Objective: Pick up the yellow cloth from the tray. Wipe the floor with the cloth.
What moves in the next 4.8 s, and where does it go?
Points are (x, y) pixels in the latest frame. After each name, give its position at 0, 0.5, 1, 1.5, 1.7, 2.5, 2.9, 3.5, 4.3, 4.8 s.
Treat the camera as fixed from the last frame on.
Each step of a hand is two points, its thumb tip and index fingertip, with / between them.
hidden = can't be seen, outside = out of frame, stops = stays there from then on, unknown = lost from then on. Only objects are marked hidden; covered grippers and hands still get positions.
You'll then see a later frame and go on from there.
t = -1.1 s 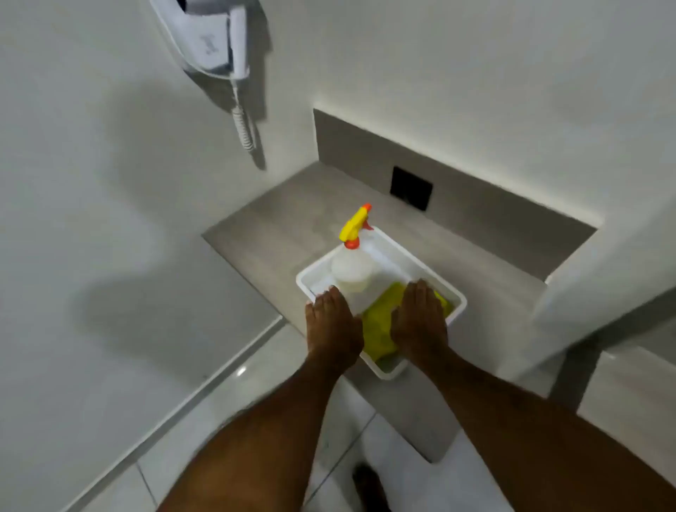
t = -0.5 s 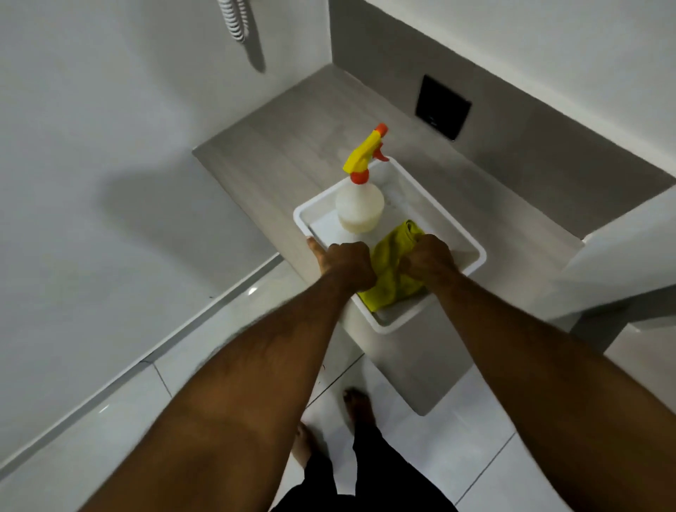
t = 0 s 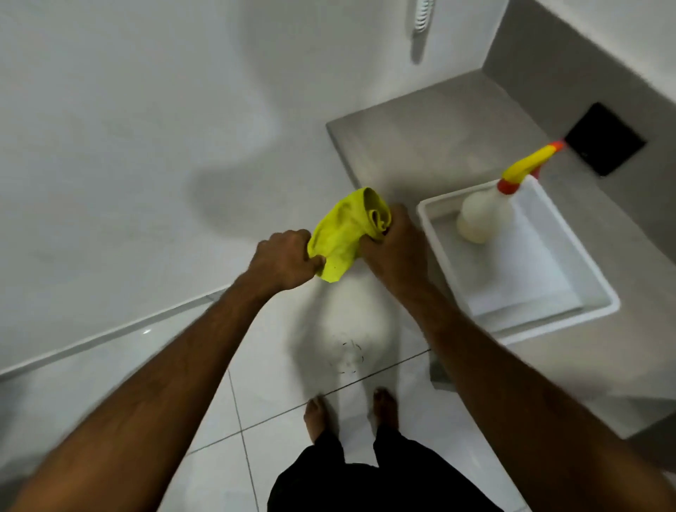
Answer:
yellow cloth: (346, 230) (326, 328) (349, 360) (363, 340) (337, 348) (338, 327) (347, 348) (369, 338) (359, 334) (339, 374)
left hand: (324, 260)/(306, 254) (315, 342)/(305, 343) (327, 371)/(326, 363) (311, 374)/(299, 336) stops
right hand: (364, 242)/(378, 227) (342, 332)/(340, 322) (359, 360)/(355, 354) (357, 342)/(371, 339) (333, 360)/(335, 345) (333, 333)/(339, 320) (351, 357)/(345, 345) (366, 347)/(370, 334) (352, 340)/(362, 330) (349, 381)/(335, 370)

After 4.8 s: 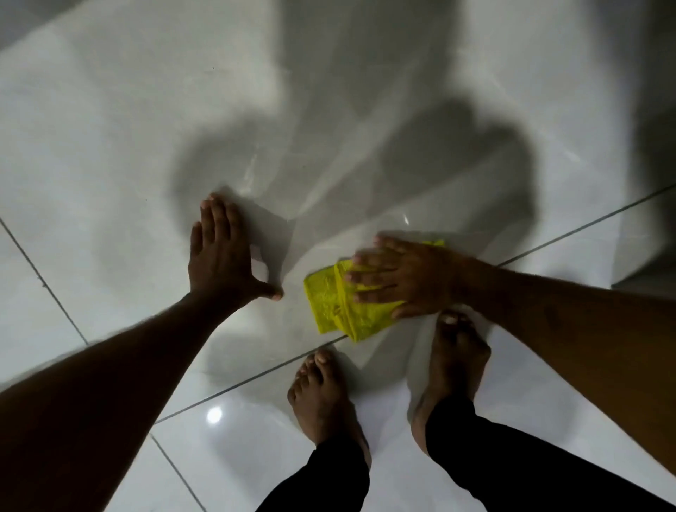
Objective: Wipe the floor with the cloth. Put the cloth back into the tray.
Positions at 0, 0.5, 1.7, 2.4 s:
yellow cloth: (364, 290) (381, 292) hidden hidden
left hand: (284, 297)/(222, 203) (346, 295)/(342, 300) unknown
right hand: (391, 305)/(354, 283) (410, 279)/(418, 277) unknown

